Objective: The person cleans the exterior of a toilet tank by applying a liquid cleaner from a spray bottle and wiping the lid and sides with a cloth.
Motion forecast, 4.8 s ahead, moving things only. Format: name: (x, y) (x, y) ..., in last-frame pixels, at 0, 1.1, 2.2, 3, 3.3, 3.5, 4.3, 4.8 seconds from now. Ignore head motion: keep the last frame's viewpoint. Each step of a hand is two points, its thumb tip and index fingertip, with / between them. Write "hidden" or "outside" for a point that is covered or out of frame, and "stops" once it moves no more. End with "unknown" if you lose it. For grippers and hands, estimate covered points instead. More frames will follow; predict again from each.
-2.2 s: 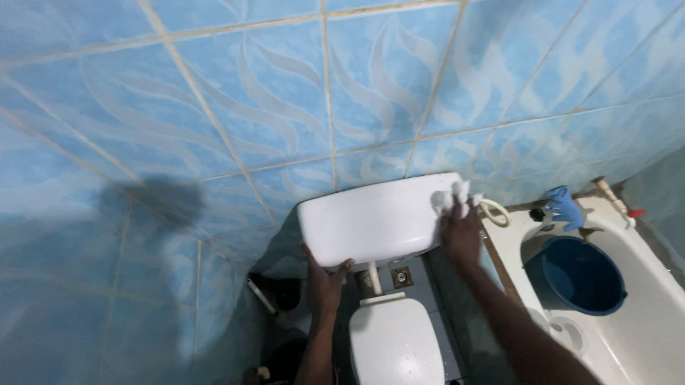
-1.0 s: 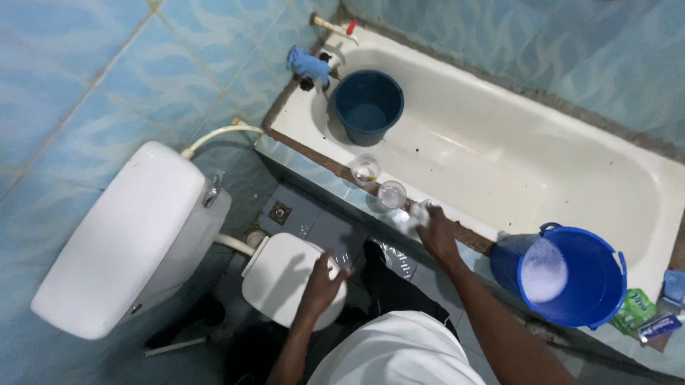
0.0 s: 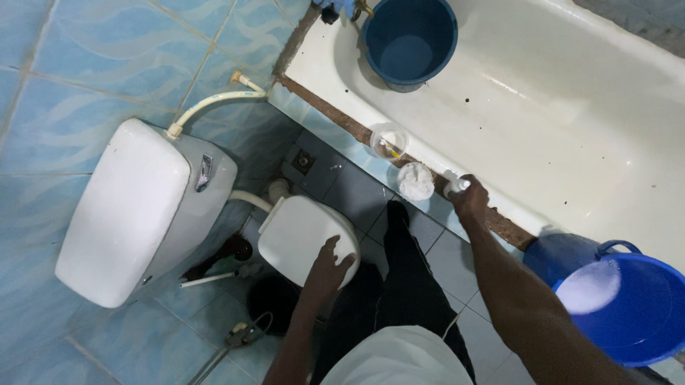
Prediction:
white spray bottle with pink stripe: (454, 186) (186, 340) outside (145, 334) (149, 329) (133, 337) (133, 355) (113, 331)
white spray nozzle with dip tube: (463, 184) (146, 260) outside (2, 362) (40, 273) (100, 286) outside outside
left hand: (353, 255)/(337, 234) (215, 346)/(217, 292) outside/(144, 332) (185, 357)/(168, 302) (190, 334)/(156, 300) (173, 324)/(136, 316) (174, 338)/(146, 332) (153, 326)/(116, 306)
right hand: (449, 193)/(461, 179) (162, 344)/(159, 277) outside (49, 379)/outside (66, 307)/outside (100, 326)/(60, 267) outside outside

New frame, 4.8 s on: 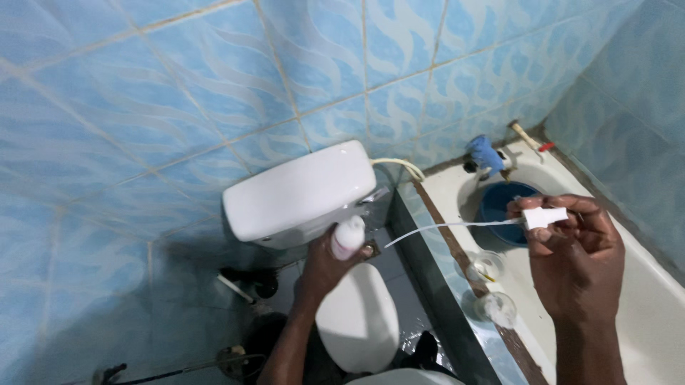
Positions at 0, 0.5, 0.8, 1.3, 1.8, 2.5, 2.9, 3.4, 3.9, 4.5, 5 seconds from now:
white spray bottle with pink stripe: (347, 238) (259, 179) (251, 177) (252, 163) (311, 217) (353, 230) (359, 227) (381, 239) (381, 239) (368, 242) (346, 250)
white spray nozzle with dip tube: (543, 217) (464, 175) (432, 168) (413, 176) (448, 170) (445, 190) (481, 183) (407, 221) (412, 215) (387, 215) (359, 204)
left hand: (369, 252)/(349, 228) (270, 195)/(248, 176) (256, 195)/(241, 169) (261, 182)/(242, 161) (326, 232)/(312, 208) (366, 246)/(359, 223) (372, 243)/(365, 220) (393, 257)/(381, 221) (402, 259)/(385, 231) (390, 263)/(369, 235) (363, 273)/(336, 235)
right hand: (537, 232)/(551, 210) (459, 175)/(469, 168) (427, 165)/(438, 161) (410, 175)/(420, 170) (439, 189)/(456, 158) (449, 206)/(441, 181) (484, 195)/(478, 170) (399, 231)/(415, 226) (400, 221)/(418, 226) (374, 230)/(387, 213) (355, 219)/(350, 213)

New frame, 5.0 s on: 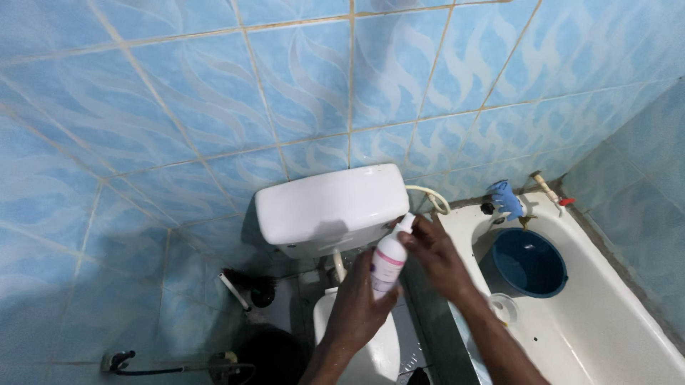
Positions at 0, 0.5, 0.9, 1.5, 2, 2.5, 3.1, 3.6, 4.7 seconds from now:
white spray bottle with pink stripe: (387, 264) (387, 255) (410, 266) (407, 275) (444, 262) (446, 279) (465, 292) (444, 308) outside
white spray nozzle with dip tube: (406, 222) (405, 217) (415, 199) (405, 221) (444, 216) (448, 232) (475, 242) (457, 255) outside
left hand: (401, 289)/(378, 249) (374, 296)/(362, 250) (418, 320)/(401, 270) (407, 316)/(400, 292) (343, 297)/(337, 279) (324, 292)/(321, 277) (353, 294)/(349, 277) (390, 297)/(383, 277) (513, 353)/(512, 330)
right hand: (402, 235)/(393, 230) (375, 244)/(408, 196) (419, 221)/(415, 174) (394, 249)/(420, 215) (431, 243)/(457, 210) (433, 250)/(458, 219) (452, 264)/(482, 230) (438, 283)/(460, 245) outside

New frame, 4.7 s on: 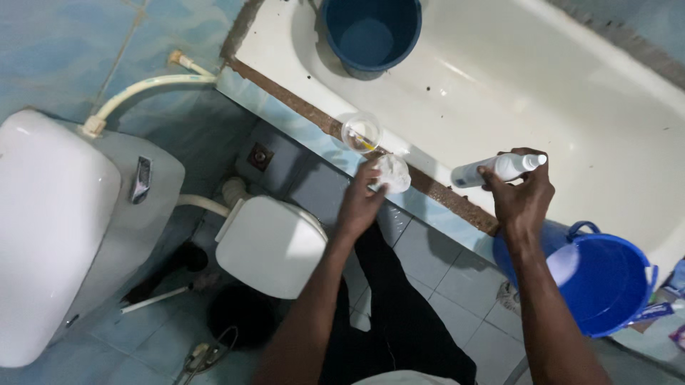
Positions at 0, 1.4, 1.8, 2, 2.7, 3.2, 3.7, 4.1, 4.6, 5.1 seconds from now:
white spray bottle with pink stripe: (490, 171) (431, 176) (428, 193) stops
white spray nozzle with dip tube: (533, 161) hidden hidden hidden hidden (430, 209) stops
yellow and white toothbrush: (364, 140) (365, 132) (280, 192) (227, 217) (100, 235) (67, 270) (65, 256) (39, 191) (58, 169) (65, 158)
left hand: (388, 186)/(378, 160) (372, 141)/(373, 153) (307, 238)/(312, 243) (266, 268)/(270, 269) (58, 340)/(17, 335) (63, 289)/outside (75, 280)/outside (72, 285)/outside (73, 281)/outside (64, 284)/outside
right hand: (484, 173)/(514, 157) (426, 173)/(445, 152) (298, 206)/(295, 210) (241, 231)/(240, 233) (109, 255)/(92, 234) (109, 280)/(74, 263) (94, 254)/(75, 240) (71, 212)/(46, 198) (67, 188)/(49, 173) (89, 173)/(68, 158)

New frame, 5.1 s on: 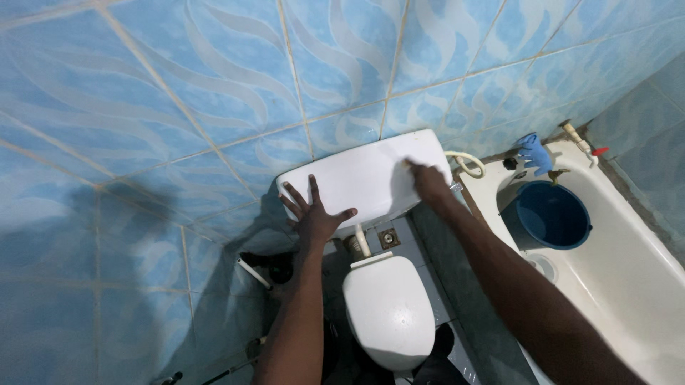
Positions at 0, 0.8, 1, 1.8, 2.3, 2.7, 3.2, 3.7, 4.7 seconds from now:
yellow and white toothbrush: (405, 161) (432, 152) (431, 151) (437, 189) (409, 207) (448, 202) (440, 208) stops
left hand: (358, 214)/(311, 177) (357, 216)/(309, 178) (357, 217)/(310, 178) (356, 218)/(310, 179) (353, 217)/(308, 178) (353, 217)/(308, 178) (390, 219)/(369, 169) (396, 219)/(386, 161) (395, 224)/(388, 160)
right hand: (415, 175)/(406, 163) (437, 169)/(434, 169) (439, 169)/(434, 168) (423, 212)/(421, 213) (417, 223)/(416, 224) (441, 222)/(437, 220) (438, 221)/(432, 226) (436, 228)/(430, 236) (436, 213)/(416, 232)

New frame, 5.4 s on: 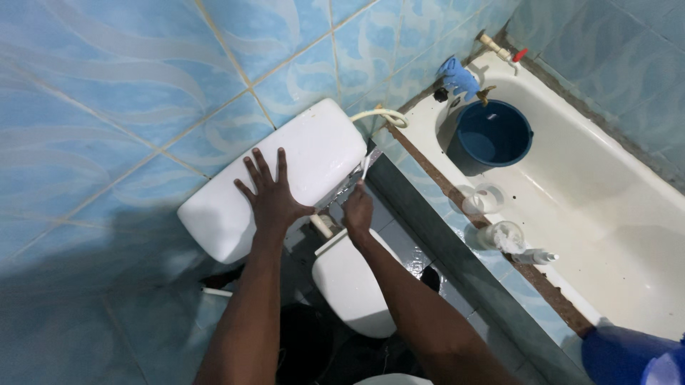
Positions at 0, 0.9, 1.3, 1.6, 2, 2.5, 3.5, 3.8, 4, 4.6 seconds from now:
yellow and white toothbrush: (363, 175) (365, 155) (340, 137) (343, 119) (334, 113) (328, 118) (248, 173) (220, 192) (252, 195) (296, 156)
left hand: (318, 213)/(278, 150) (320, 206)/(274, 148) (316, 174)/(273, 146) (313, 172)/(271, 144) (314, 172)/(273, 144) (261, 208)/(220, 194) (249, 235)/(205, 241) (241, 241)/(199, 248) (241, 244)/(201, 248) (238, 252)/(201, 254)
right hand: (360, 180)/(345, 203) (366, 157)/(363, 179) (348, 139)/(359, 158) (343, 127)/(357, 137) (332, 118)/(347, 140) (334, 123)/(350, 138) (249, 192)/(261, 192) (223, 202)/(244, 204) (253, 198)/(269, 196) (298, 158)/(310, 158)

